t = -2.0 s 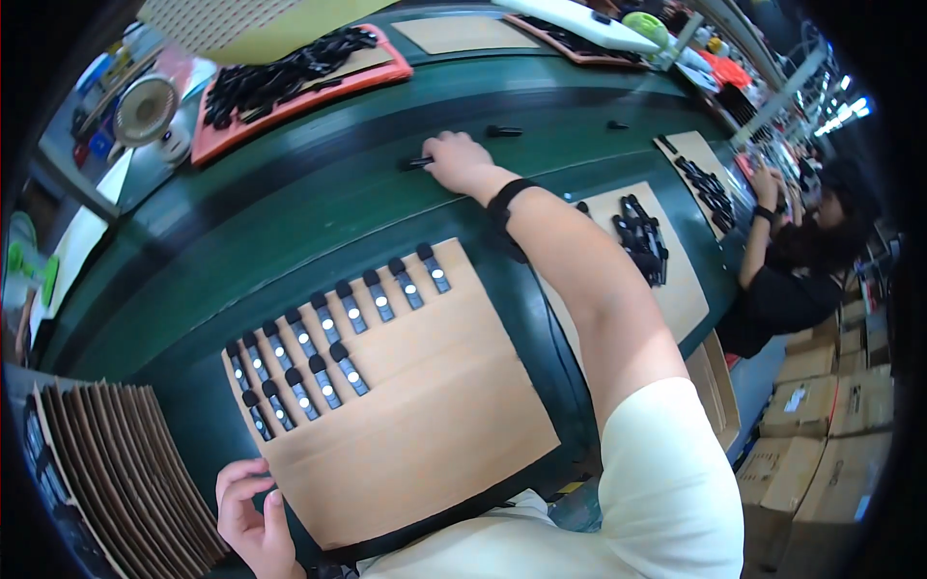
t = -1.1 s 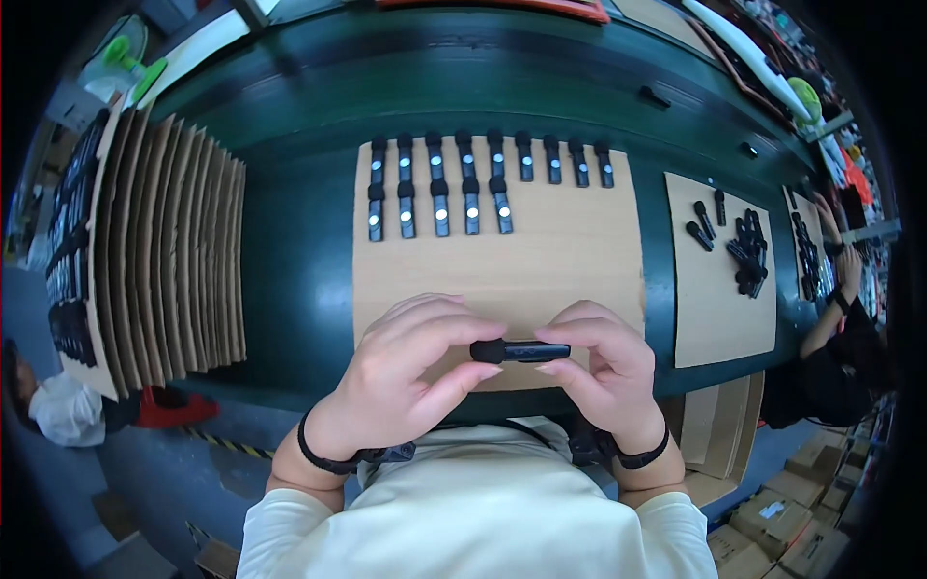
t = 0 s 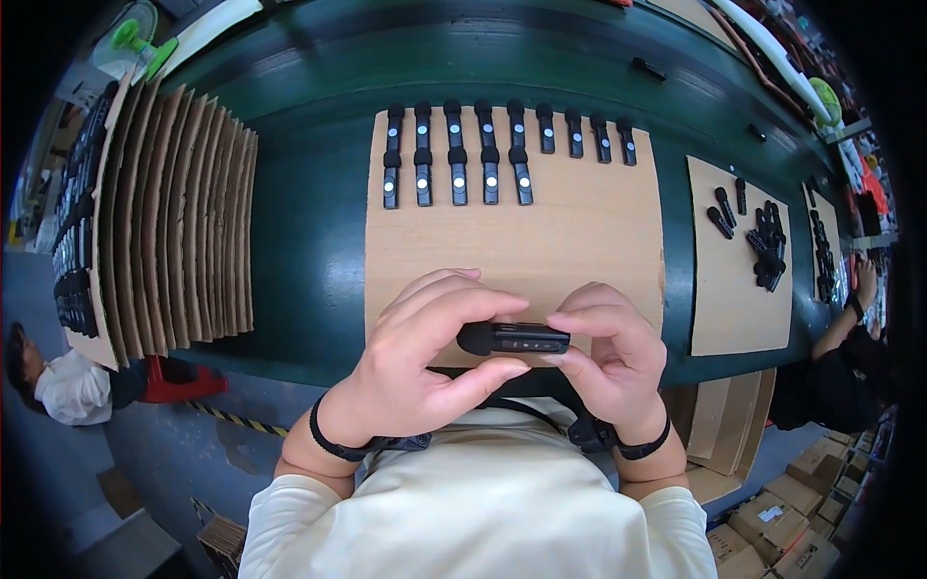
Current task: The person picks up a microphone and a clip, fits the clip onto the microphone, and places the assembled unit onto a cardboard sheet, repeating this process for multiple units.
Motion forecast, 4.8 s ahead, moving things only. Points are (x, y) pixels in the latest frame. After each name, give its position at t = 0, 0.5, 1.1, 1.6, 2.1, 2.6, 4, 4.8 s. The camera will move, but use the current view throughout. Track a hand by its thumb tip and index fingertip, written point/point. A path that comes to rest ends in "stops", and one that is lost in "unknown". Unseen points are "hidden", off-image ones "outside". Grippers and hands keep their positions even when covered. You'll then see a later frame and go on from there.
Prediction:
black mini microphone: (513, 339) (512, 322) (554, 200) (553, 179) stops
black mini microphone: (649, 68) (649, 68) (649, 68) (649, 68) (589, 59) (604, 192) (487, 327) (582, 229)
left hand: (510, 356)/(513, 318) (501, 335)/(505, 300) (374, 227)/(360, 187) (379, 235)/(364, 192) (336, 228)/(333, 201) (365, 266)/(360, 234) (494, 348)/(489, 310) (387, 270)/(379, 245)
right hand: (545, 351)/(551, 316) (540, 334)/(533, 307) (573, 234)/(570, 217) (613, 166)/(608, 140) (605, 63)/(602, 50) (637, 205)/(640, 172) (523, 343)/(530, 311) (598, 252)/(596, 227)

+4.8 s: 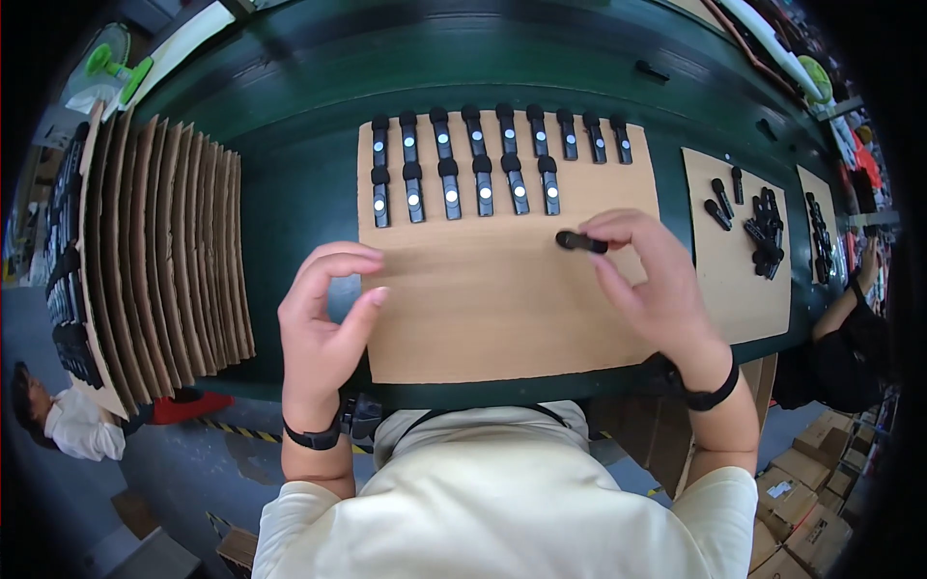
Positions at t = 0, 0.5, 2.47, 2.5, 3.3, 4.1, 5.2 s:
black mini microphone: (582, 242) (579, 196) stops
black mini microphone: (652, 69) (652, 69) (571, 75) (573, 85) (514, 356) (501, 359) (510, 351)
left hand: (385, 295)/(375, 271) (358, 272)/(354, 253) (416, 322)/(410, 302) (423, 322)/(417, 299) (485, 374)/(480, 335) (483, 373)/(494, 340) (492, 360)/(497, 326)
right hand: (599, 262)/(596, 238) (595, 237)/(589, 222) (587, 90)/(585, 78) (593, 106)/(590, 90) (523, 366)/(522, 335) (515, 370)/(522, 337) (514, 357)/(514, 337)

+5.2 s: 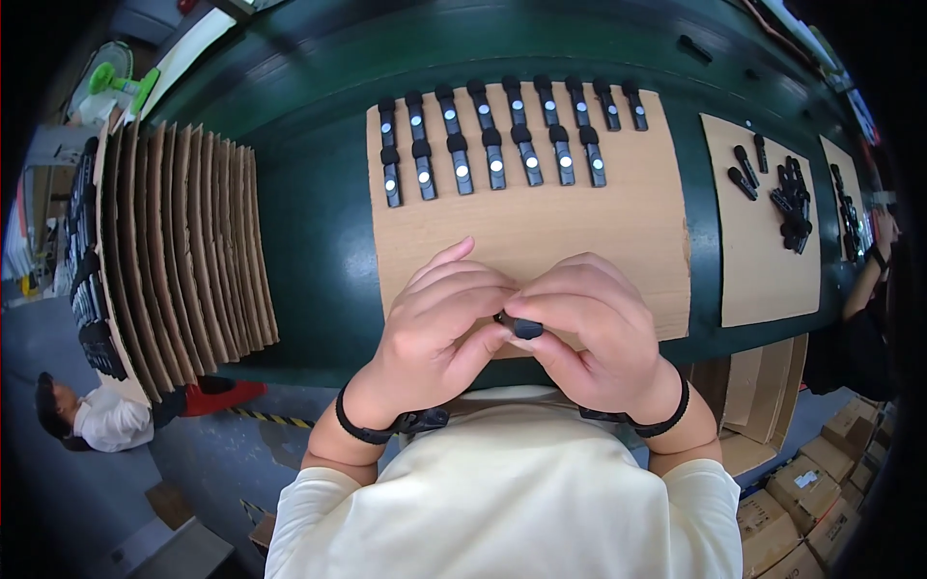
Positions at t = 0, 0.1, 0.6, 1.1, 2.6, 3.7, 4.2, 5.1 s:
black mini microphone: (519, 324) (525, 318) (635, 162) (623, 160) stops
black mini microphone: (694, 49) (694, 49) (694, 49) (694, 49) (569, 308) (511, 339) (532, 339) (653, 177)
left hand: (506, 335)/(509, 300) (497, 331)/(500, 291) (354, 266)/(350, 239) (361, 262)/(359, 237) (529, 339)/(526, 282) (517, 347)/(510, 310) (532, 343)/(533, 308) (372, 279)/(364, 259)
right hand: (526, 331)/(522, 309) (538, 327)/(533, 306) (648, 200)/(650, 179) (637, 200)/(634, 179) (594, 330)/(604, 288) (547, 344)/(552, 309) (542, 348)/(544, 319) (666, 212)/(668, 200)

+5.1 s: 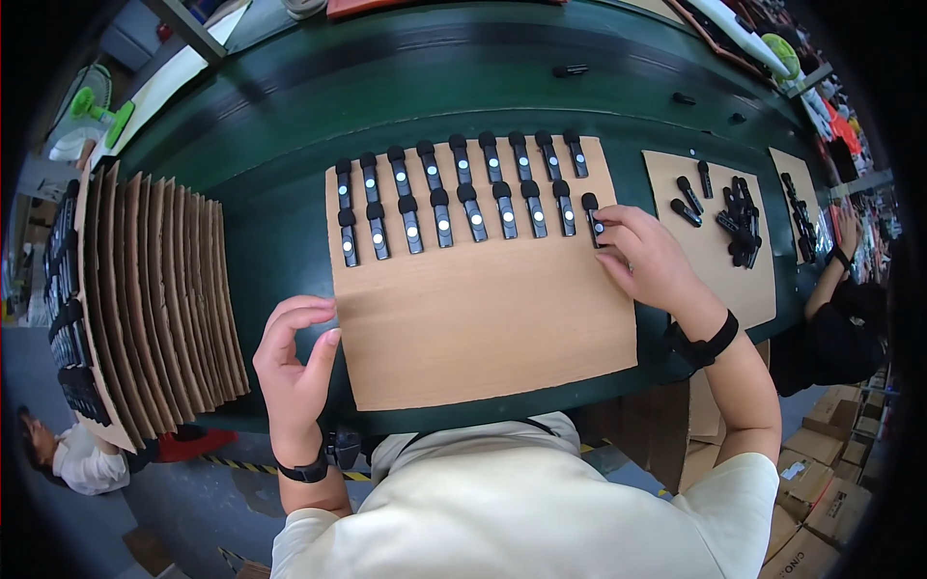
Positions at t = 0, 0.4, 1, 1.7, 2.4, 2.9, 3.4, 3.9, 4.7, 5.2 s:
black mini microphone: (569, 71) (569, 71) (538, 64) (564, 231) (405, 427) (417, 411) (434, 404) (431, 396) (340, 303) (350, 303)
left hand: (335, 333)/(328, 315) (341, 326)/(334, 311) (343, 319)/(336, 305) (390, 350)/(383, 327) (445, 406)/(436, 372) (452, 406)/(444, 375) (465, 400)/(465, 373) (449, 392)/(450, 371) (349, 321)/(345, 303) (364, 335)/(358, 307)
right hand: (610, 250)/(611, 240) (612, 233)/(609, 216) (565, 80)/(560, 65) (607, 279)/(608, 250) (488, 399)/(486, 366) (483, 399)/(480, 367) (487, 395)/(472, 380) (475, 397)/(460, 372) (535, 348)/(526, 339) (525, 346)/(517, 338)

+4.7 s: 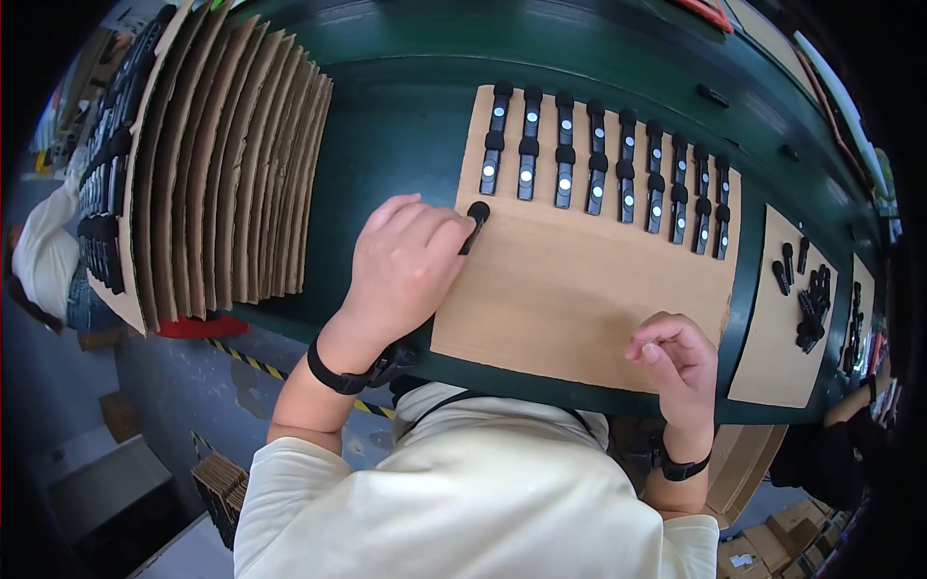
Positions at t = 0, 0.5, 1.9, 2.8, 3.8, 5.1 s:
black mini microphone: (713, 96) (713, 96) (713, 96) (636, 170) (541, 348) (512, 240)
black mini microphone: (789, 152) (789, 152) (743, 101) (685, 156) (504, 397) (593, 353)
left hand: (456, 250)/(464, 229) (465, 271)/(475, 239) (376, 308)/(368, 270) (409, 293)/(388, 246) (537, 360)/(543, 329) (493, 271)/(501, 254)
right hand: (641, 348)/(638, 336) (633, 342)/(630, 333) (749, 116)/(743, 101) (660, 178)/(653, 159) (569, 357)/(583, 324) (598, 347)/(602, 329)

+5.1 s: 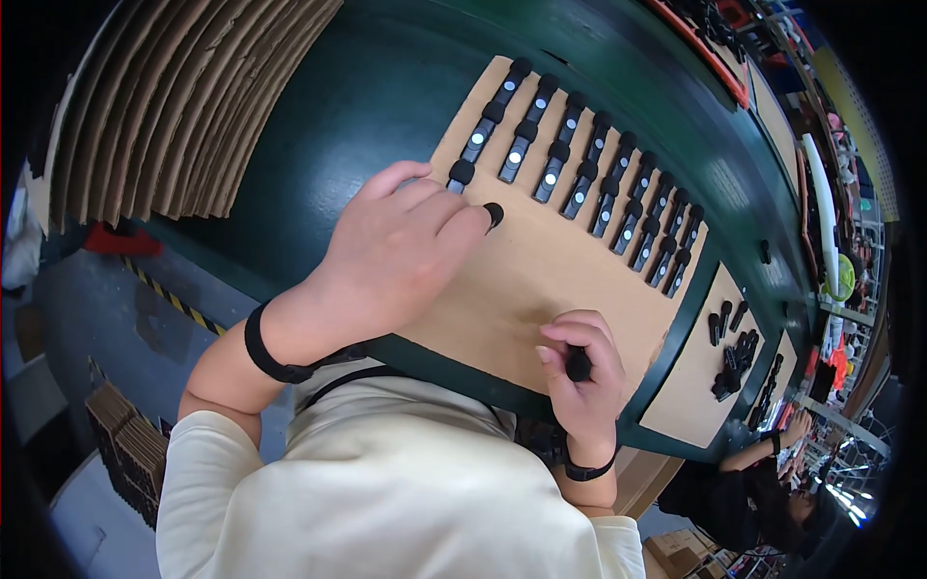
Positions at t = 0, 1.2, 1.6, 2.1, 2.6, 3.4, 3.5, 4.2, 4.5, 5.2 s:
black mini microphone: (578, 362) (544, 345) (536, 348) (524, 349) (521, 346) (518, 348) (519, 347) (516, 292) (529, 245) (523, 235)
left hand: (452, 244)/(468, 228) (498, 354)/(531, 332) (492, 357)/(506, 323) (497, 357)/(508, 325) (495, 356)/(515, 325) (497, 356)/(518, 326) (498, 357)/(518, 326) (454, 297)/(465, 261) (429, 237)/(429, 175) (423, 251)/(430, 171)
right hand: (536, 349)/(548, 332) (516, 362)/(529, 306) (525, 360)/(541, 329) (524, 365)/(544, 330) (520, 365)/(540, 331) (525, 356)/(541, 330) (525, 356)/(542, 330) (531, 311)/(537, 284) (541, 282)/(542, 254) (589, 291)/(595, 256)

